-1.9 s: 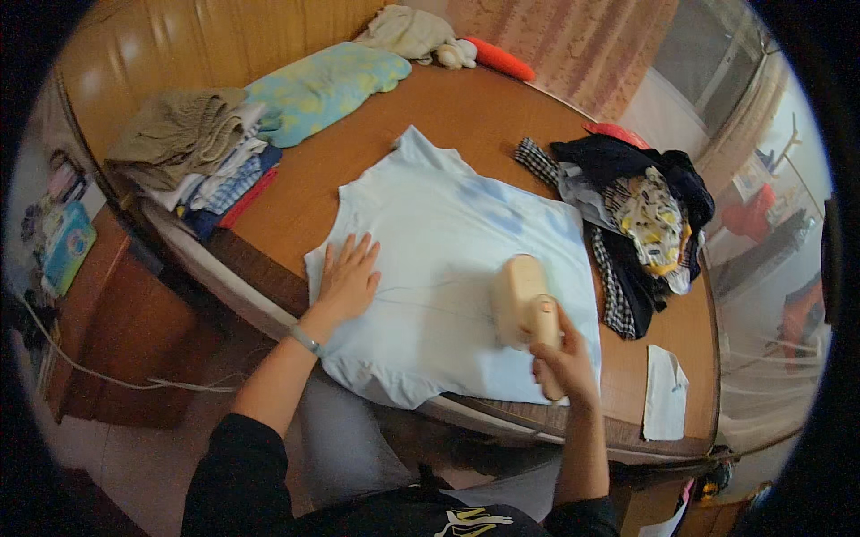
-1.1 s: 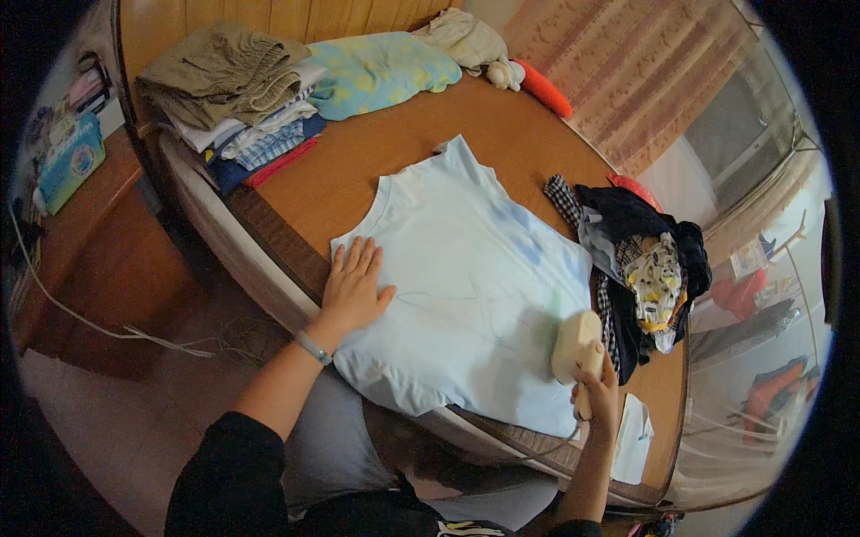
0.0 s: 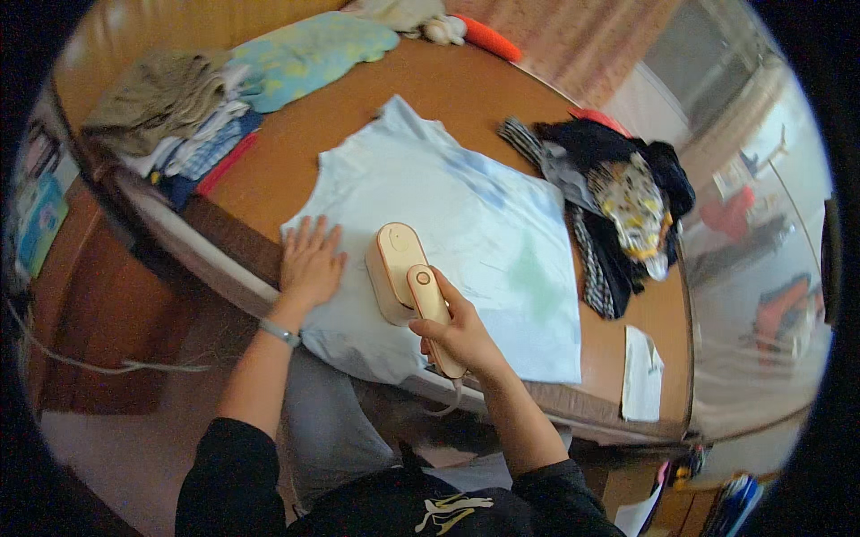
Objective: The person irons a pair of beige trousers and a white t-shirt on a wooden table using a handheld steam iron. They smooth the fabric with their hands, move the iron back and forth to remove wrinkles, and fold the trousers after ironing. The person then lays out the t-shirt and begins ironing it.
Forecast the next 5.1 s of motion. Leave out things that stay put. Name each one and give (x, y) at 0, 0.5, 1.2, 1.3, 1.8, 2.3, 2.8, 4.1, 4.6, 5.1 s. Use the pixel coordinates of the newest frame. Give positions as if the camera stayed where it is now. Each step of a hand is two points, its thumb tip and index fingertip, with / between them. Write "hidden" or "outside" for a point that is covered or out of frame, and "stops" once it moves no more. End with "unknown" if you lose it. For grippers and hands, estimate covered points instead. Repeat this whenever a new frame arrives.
cream handheld steam iron: (410, 285) (593, 351) (543, 321) (575, 329) (476, 265) (553, 248) (462, 270) (563, 345) (468, 275) (466, 222)
left hand: (342, 257)/(337, 227) (342, 260)/(335, 224) (389, 306)/(385, 270) stops
right hand: (418, 330)/(434, 272) (583, 372)/(603, 340) (538, 352)/(558, 313) (569, 354)/(585, 323) (476, 307)/(496, 255) (551, 264)/(560, 239) (467, 310)/(481, 260) (560, 376)/(576, 339) (474, 326)/(485, 273) (463, 249)/(471, 211)

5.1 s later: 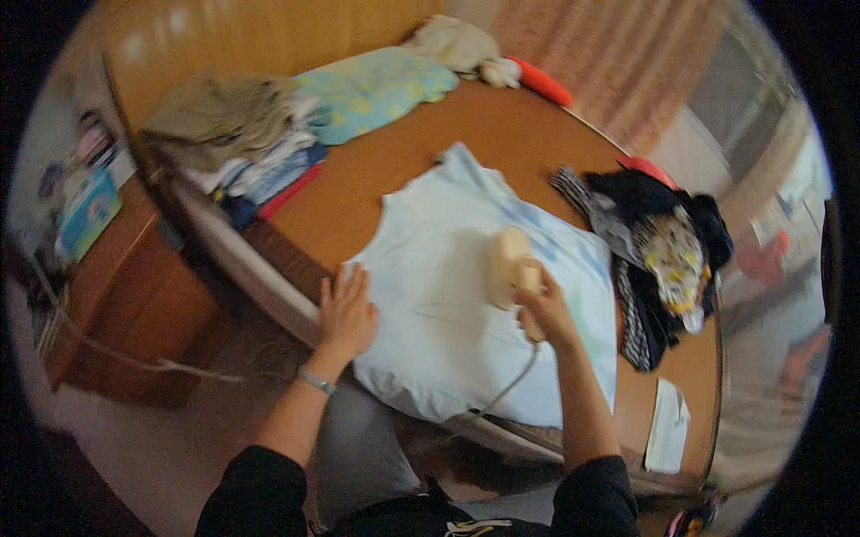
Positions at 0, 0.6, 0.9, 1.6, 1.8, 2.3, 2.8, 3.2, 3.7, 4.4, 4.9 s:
cream handheld steam iron: (515, 271) (441, 247) (461, 277) (562, 306) (482, 295) (619, 350) (503, 354) (629, 398) (486, 279) (586, 306) (586, 379)
left hand: (367, 306)/(359, 273) (372, 304)/(363, 272) (373, 303)/(370, 274) (408, 271)/(402, 245) (410, 278)/(405, 252) (410, 277)/(406, 251) (400, 275)/(396, 248) unknown
right hand: (510, 297)/(520, 260) (450, 276)/(459, 234) (469, 304)/(482, 260) (563, 324)/(574, 291) (487, 325)/(503, 282) (615, 367)/(628, 342) (500, 398)/(521, 347) (619, 421)/(641, 391) (488, 307)/(502, 263) (580, 331)/(591, 300) (578, 412)/(596, 371)

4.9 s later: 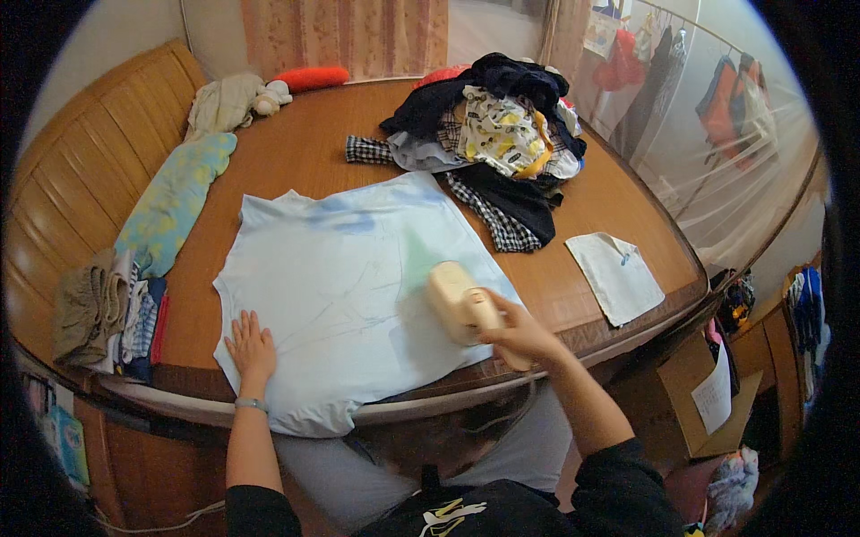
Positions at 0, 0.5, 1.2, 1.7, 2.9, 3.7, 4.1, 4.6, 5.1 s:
cream handheld steam iron: (465, 306) (630, 268) (637, 282) stops
white t-shirt with blue and green print: (353, 298) (353, 298) (353, 298) (371, 303) (287, 112) (348, 268) (353, 274) (359, 272) (363, 279)
left hand: (266, 332)/(251, 313) (250, 362)/(226, 344) (219, 298)/(203, 286) (256, 204)/(249, 217) (125, 129)/(121, 115) (281, 407)/(282, 391) (291, 432)/(287, 422) (308, 448)/(307, 433) (315, 451)/(318, 436)
right hand: (482, 339)/(477, 289) (626, 278)/(636, 256) (641, 226)/(640, 227) (423, 182)/(425, 171) (538, 35)/(532, 30) (508, 281)/(503, 277) (517, 298)/(510, 293) (523, 290)/(528, 285) (539, 284)/(542, 294)

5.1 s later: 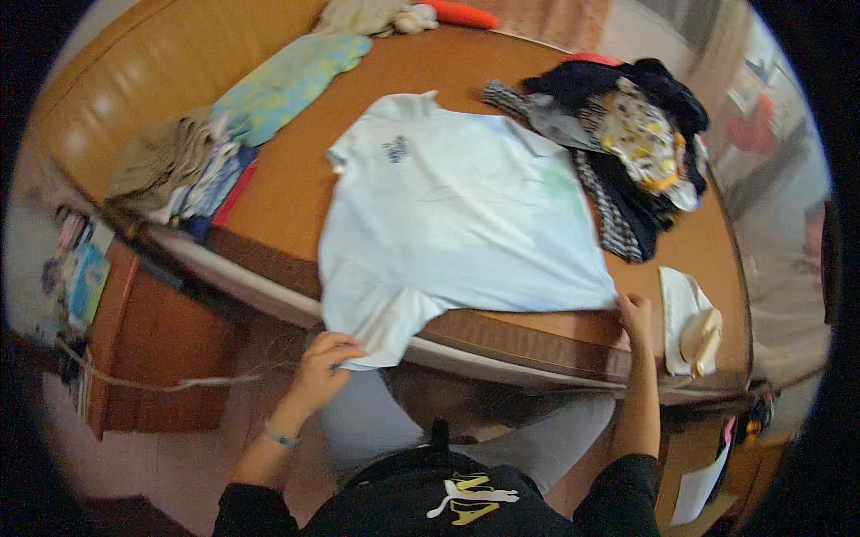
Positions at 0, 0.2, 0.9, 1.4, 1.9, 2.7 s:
left hand: (348, 367)/(358, 354) (351, 358)/(340, 330) (336, 330)/(355, 327) (330, 310)/(350, 302) (330, 315)/(346, 303) (346, 194)/(350, 196)
right hand: (621, 295)/(618, 307) (623, 299)/(628, 296) (391, 362)/(409, 326) (388, 347)/(416, 311) (427, 345)/(426, 325) (450, 384)/(447, 371)

